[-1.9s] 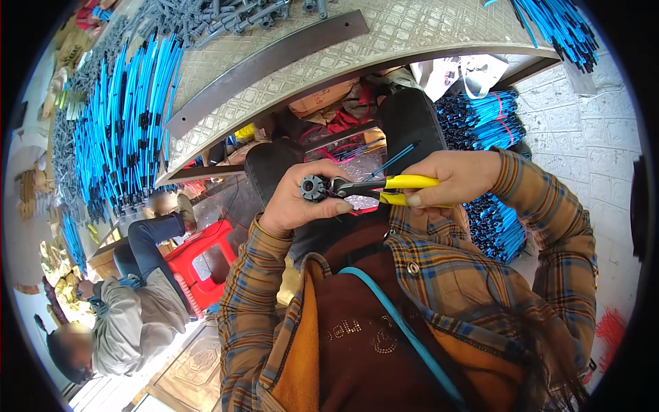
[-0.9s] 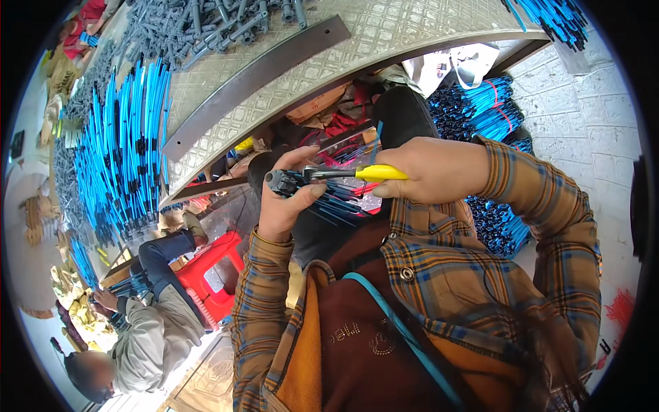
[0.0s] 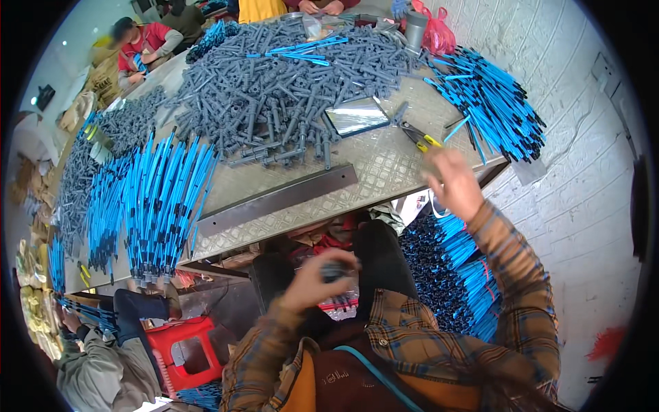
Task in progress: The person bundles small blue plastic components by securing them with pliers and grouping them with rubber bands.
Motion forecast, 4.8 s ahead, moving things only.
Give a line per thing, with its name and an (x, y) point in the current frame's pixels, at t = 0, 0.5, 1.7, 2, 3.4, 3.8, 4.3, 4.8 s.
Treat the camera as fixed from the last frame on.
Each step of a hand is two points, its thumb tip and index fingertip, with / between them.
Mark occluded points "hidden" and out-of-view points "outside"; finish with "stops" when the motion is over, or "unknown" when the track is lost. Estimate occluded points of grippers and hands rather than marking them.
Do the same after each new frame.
small bunch of blue ribs: (336, 278) (312, 294) (299, 315) (311, 316) (333, 320) (315, 327) (317, 324) (324, 322)
gray notched plastic tube: hidden hidden hidden hidden (263, 202) (308, 309) (314, 316) (313, 328)
left hand: (353, 285)/(355, 262) (213, 271)/(228, 258) (286, 311)/(300, 314) (302, 311)/(313, 308) (251, 217)/(249, 205) (309, 316)/(312, 299) (308, 318)/(314, 308) (301, 330)/(313, 317)
right hand: (425, 176)/(430, 158) (312, 292)/(290, 253) (330, 325)/(299, 291) (322, 323)/(303, 317) (341, 323)/(336, 320) (327, 334)/(315, 326) (326, 331)/(318, 320) (323, 328)/(317, 319)

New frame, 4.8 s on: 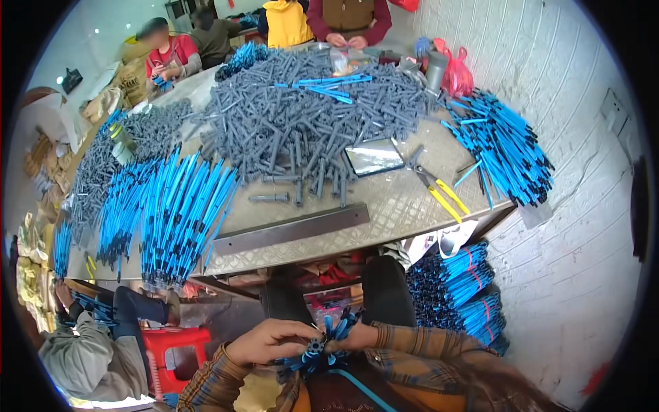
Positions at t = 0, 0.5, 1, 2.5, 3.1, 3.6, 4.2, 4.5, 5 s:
small bunch of blue ribs: (324, 345) (317, 341) (317, 349) (318, 348) (313, 338) (314, 344) (318, 349) (321, 362) (312, 317)
gray notched plastic tube: (314, 349) (315, 333) (315, 342) (316, 340) (311, 330) (306, 338) (312, 348) (320, 358) (315, 317)
left hand: (302, 349)/(315, 339) (307, 335)/(313, 325) (307, 345)/(314, 337) (306, 341)/(314, 333) (301, 347)/(307, 320) (308, 350)/(304, 329) (316, 355)/(311, 338) (312, 374)/(316, 343) (259, 289)/(236, 267)
right hand: (323, 351)/(317, 342) (321, 346)/(316, 335) (324, 356)/(314, 346) (325, 353)/(320, 343) (318, 340)/(303, 324) (321, 344)/(305, 333) (323, 349)/(307, 342) (328, 361)/(316, 351) (320, 323)/(308, 310)

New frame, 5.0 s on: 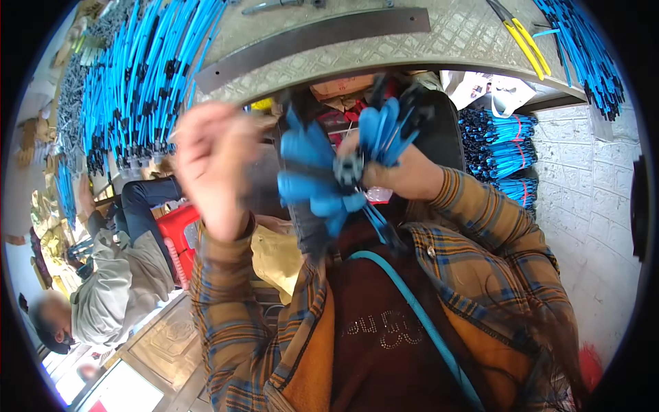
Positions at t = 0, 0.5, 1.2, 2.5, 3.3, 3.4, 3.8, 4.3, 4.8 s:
yellow-handled pliers: (521, 38) (521, 38) (521, 38) (521, 38) (521, 27) (524, 33) (418, 167) (423, 158) (407, 171)
small bunch of blue ribs: (345, 170) (293, 141) (321, 163) (324, 165) (316, 152) (314, 154) (333, 174) (328, 169) (338, 155)
gray notched plastic tube: (349, 170) (296, 142) (316, 157) (316, 163) (310, 156) (308, 159) (325, 176) (317, 172) (328, 163)
left hand: (258, 132)/(222, 106) (305, 156)/(282, 126) (320, 171)/(324, 138) (340, 168)/(324, 149) (343, 166)/(335, 145) (345, 173)/(337, 148) (363, 198)/(362, 160) (360, 198)/(363, 158) (361, 196)/(363, 153)
right hand: (357, 180)/(338, 159) (303, 176)/(300, 125) (342, 166)/(333, 146) (347, 149)/(350, 153) (522, 45)/(525, 44) (526, 51)/(522, 50) (447, 200)/(428, 189) (444, 191)/(425, 176) (430, 186)/(415, 178)

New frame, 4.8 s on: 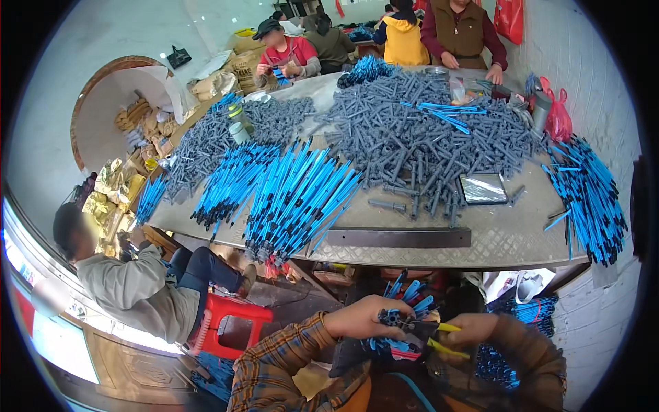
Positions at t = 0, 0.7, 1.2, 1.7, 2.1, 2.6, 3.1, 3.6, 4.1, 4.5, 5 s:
yellow-handled pliers: (432, 335) (434, 342) (430, 334) (426, 316) (424, 340) (431, 336) (432, 335) (428, 339) (439, 329) (530, 248) (527, 237)
small bunch of blue ribs: (396, 314) (399, 314) (396, 313) (375, 313) (377, 325) (382, 326) (381, 328) (377, 324) (404, 320) (380, 283) (262, 185)
gray notched plastic tube: (389, 317) (389, 317) (386, 315) (379, 307) (382, 320) (389, 319) (387, 322) (384, 320) (398, 320) hidden hidden
left hand: (401, 339)/(410, 317) (399, 340)/(409, 316) (398, 341)/(407, 318) (394, 331)/(402, 307) (392, 346)/(402, 320) (399, 343)/(411, 317) (397, 346)/(409, 322) (394, 345)/(404, 324) (408, 340)/(422, 317) (385, 285)/(386, 246) (280, 137)/(278, 127)
right hand: (445, 346)/(437, 343) (446, 357)/(424, 351) (448, 355)/(435, 330) (444, 360)/(432, 329) (439, 368)/(424, 354) (443, 351)/(436, 358) (445, 348)/(433, 354) (434, 350)/(424, 357) (452, 345)/(456, 332) (538, 263)/(544, 254) (545, 255)/(547, 246)

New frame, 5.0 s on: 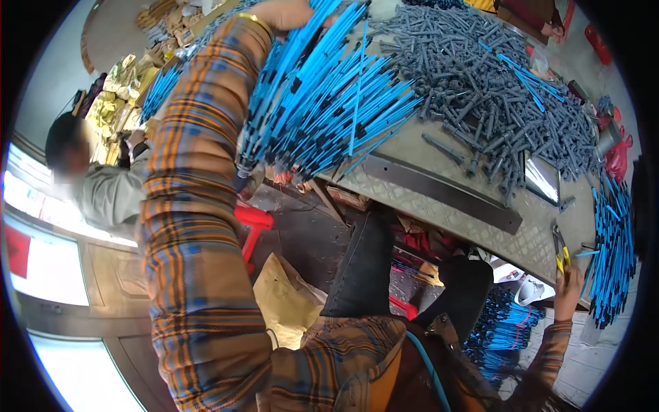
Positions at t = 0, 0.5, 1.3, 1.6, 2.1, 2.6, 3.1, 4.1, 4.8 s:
small bunch of blue ribs: (293, 77) (294, 101) hidden hidden hidden hidden hidden hidden hidden
red tie string: hidden hidden hidden hidden hidden hidden (484, 304) (513, 256) (440, 177)
left hand: (332, 24)/(329, 12) (302, 64)/(292, 35) unknown
right hand: (562, 275)/(568, 268) (567, 300)/(574, 293) outside unknown

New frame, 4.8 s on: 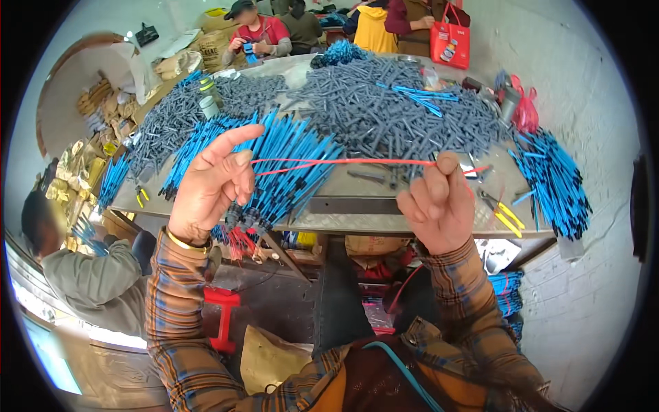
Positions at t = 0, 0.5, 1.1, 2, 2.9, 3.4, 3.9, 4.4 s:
red tie string: (350, 162) (279, 148) (299, 164) (300, 172) (280, 140) (299, 165) (294, 147) (385, 181)
large bundle of blue ribs: (280, 170) (280, 170) (295, 177) (287, 181) (263, 108) (245, 142) (246, 131) (393, 270)
left hand: (243, 154)/(258, 132) (223, 142)/(215, 134) (261, 174)/(263, 180) (258, 175)/(257, 182) (201, 102)/(227, 102) (217, 150)/(235, 136) (242, 121)/(263, 122) (390, 207)/(379, 212)
right hand: (466, 169)/(442, 149) (356, 150)/(350, 160) (326, 163)/(326, 171) (325, 171)/(326, 179) (317, 80)/(304, 82) (298, 118)/(290, 121) (293, 114)/(283, 120) (378, 176)/(377, 186)

